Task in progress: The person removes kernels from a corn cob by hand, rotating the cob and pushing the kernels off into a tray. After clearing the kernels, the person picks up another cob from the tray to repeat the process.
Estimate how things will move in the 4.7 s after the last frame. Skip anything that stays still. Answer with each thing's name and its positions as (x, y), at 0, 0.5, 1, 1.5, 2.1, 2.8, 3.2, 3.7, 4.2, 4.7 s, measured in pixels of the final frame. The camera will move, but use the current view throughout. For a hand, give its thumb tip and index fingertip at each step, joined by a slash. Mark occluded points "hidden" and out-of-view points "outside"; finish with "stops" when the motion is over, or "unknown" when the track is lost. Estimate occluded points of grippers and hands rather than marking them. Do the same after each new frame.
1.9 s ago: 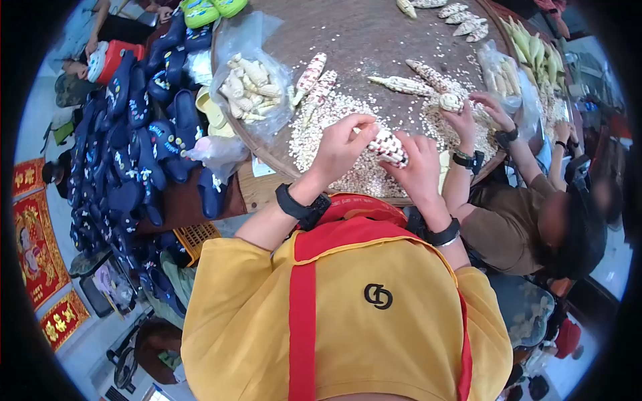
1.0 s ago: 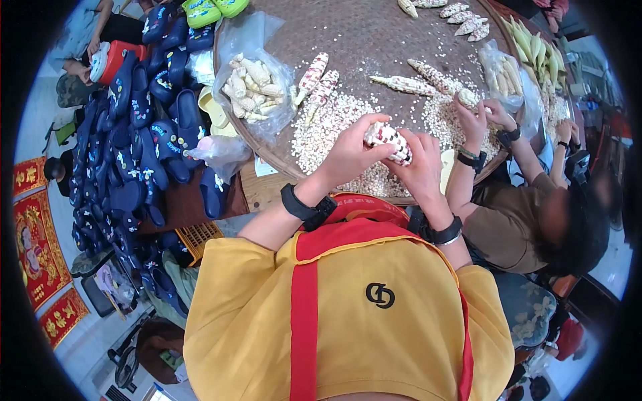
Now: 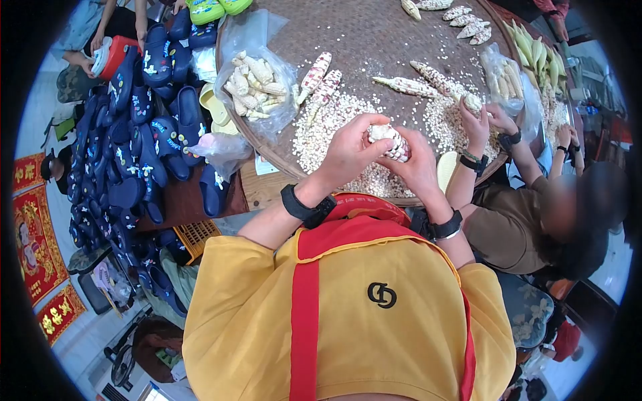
white and purple corn cob: (389, 142) (390, 145) (387, 141) (391, 141) (393, 143) (398, 139) (405, 142) (400, 149) (393, 146) (386, 144)
left hand: (391, 145)/(387, 122) (379, 127)/(384, 121) (371, 119)/(379, 120) (365, 125)/(373, 123) (396, 149)/(394, 125) (385, 131)/(384, 114) (388, 127)/(391, 115) (381, 124)/(388, 125) (376, 126)/(379, 122) (367, 112)/(378, 118)
right hand: (380, 161)/(394, 131) (377, 163)/(393, 133) (378, 163)/(393, 134) (381, 163)/(395, 135) (386, 161)/(398, 130) (392, 163)/(404, 133) (398, 164)/(409, 136) (396, 171)/(406, 143) (388, 169)/(399, 141) (380, 169)/(398, 143)

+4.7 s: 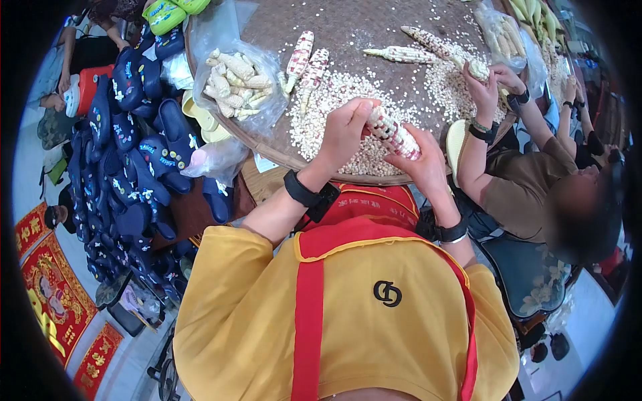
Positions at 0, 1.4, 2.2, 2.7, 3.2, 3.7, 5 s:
left hand: (367, 102)/(380, 105) (383, 132)/(385, 109) (367, 111)/(370, 103) (359, 102)/(369, 100) (364, 110)/(364, 96) (354, 104)/(365, 102) (387, 141)/(381, 115)
right hand: (390, 160)/(405, 129) (391, 146)/(411, 112) (395, 143)/(405, 111) (392, 142)/(405, 109) (390, 147)/(399, 114) (388, 149)/(398, 114) (387, 154)/(400, 118)

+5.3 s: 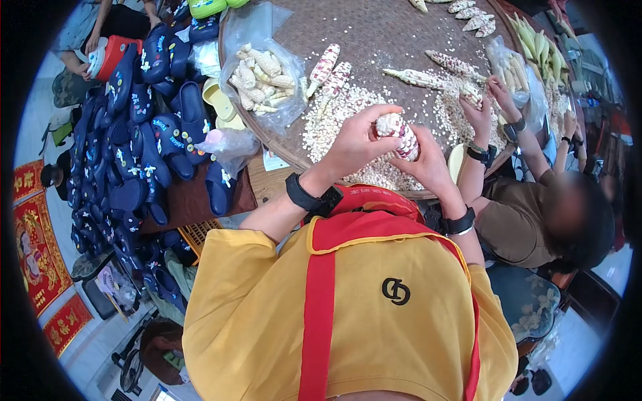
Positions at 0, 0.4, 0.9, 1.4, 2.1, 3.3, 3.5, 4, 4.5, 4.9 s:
left hand: (398, 144)/(398, 114) (398, 129)/(396, 107) (382, 110)/(393, 106) (386, 111)/(390, 108) (374, 102)/(383, 108) (381, 99)/(391, 107) (392, 106)/(400, 114) (393, 108)/(404, 112) (398, 116)/(398, 110) (391, 118)/(395, 117)

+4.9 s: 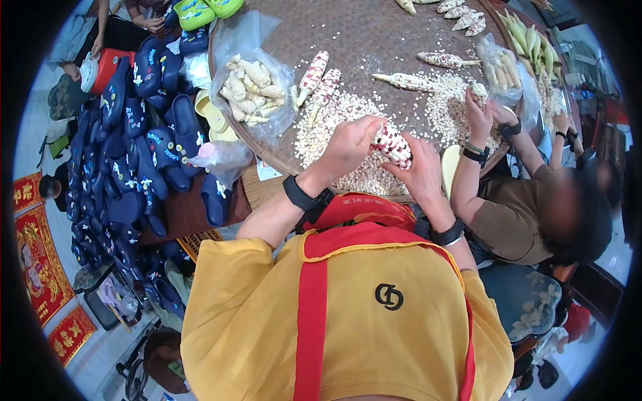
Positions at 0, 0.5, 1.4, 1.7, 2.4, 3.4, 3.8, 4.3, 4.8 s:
left hand: (378, 126)/(382, 125) (371, 115)/(384, 117) (369, 118)/(379, 122) (370, 119)/(377, 121) (377, 129)/(380, 124) (374, 123)/(381, 128) stops

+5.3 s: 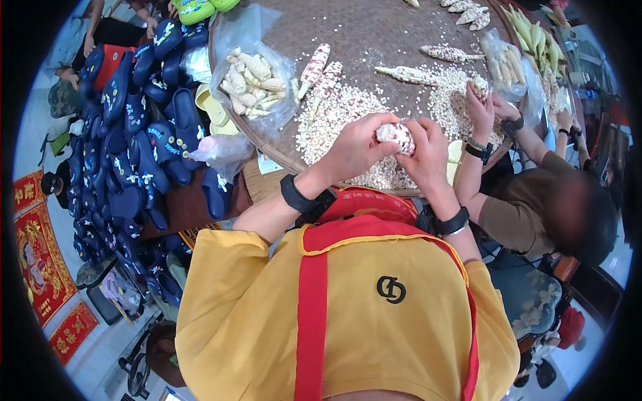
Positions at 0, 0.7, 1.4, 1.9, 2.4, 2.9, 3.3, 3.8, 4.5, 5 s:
white and purple corn cob: (397, 138) (399, 135) (395, 134) (392, 132) (389, 140) (394, 151) (395, 153) (394, 154) (431, 97) (437, 100)
pale corn stalk stub: (456, 170) (458, 171) (458, 171) hidden hidden hidden (405, 194) (412, 195) (392, 158) (395, 165)
left hand: (396, 146)/(397, 121) (387, 125)/(396, 112) (384, 117)/(385, 116) (370, 115)/(377, 112) (373, 119)/(382, 120) (365, 110)/(375, 110) (379, 115)/(391, 115) (378, 117)/(387, 120) (361, 96)/(373, 102) (393, 116)/(399, 116)
right hand: (398, 153)/(408, 123) (400, 153)/(403, 119) (395, 153)/(398, 117) (393, 147)/(400, 116) (377, 163)/(387, 131) (397, 151)/(384, 128) (406, 136)/(383, 129) (399, 137)/(385, 133) (438, 113)/(422, 94) (446, 113)/(425, 94)

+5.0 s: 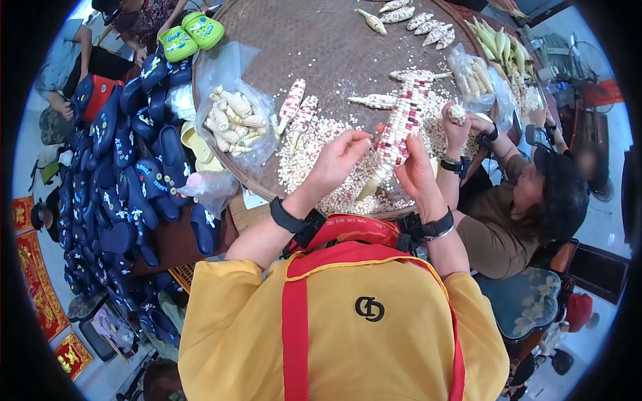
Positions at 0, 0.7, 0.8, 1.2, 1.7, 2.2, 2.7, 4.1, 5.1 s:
white and purple corn cob: (403, 121) (412, 130) (407, 133) (394, 143) (401, 136) (385, 148) (399, 159) (382, 160) (380, 163)
pale corn stalk stub: (371, 185) hidden hidden hidden (350, 171) (298, 160) (239, 123) hidden hidden
left hand: (365, 141)/(371, 140) (392, 165)/(384, 161) (390, 167)/(384, 160) (385, 175)/(376, 164) (361, 185)/(359, 171) (306, 167)/(300, 154) (239, 142)/(233, 118) (360, 136)/(372, 133) (351, 141)/(362, 138)
right hand: (413, 132)/(393, 117) (429, 123)/(398, 123) (428, 122)/(397, 125) (415, 124)/(387, 131) (418, 119)/(385, 126) (396, 135)/(376, 146) (409, 145)/(391, 153) (380, 193)/(384, 163) (379, 195)/(385, 165)

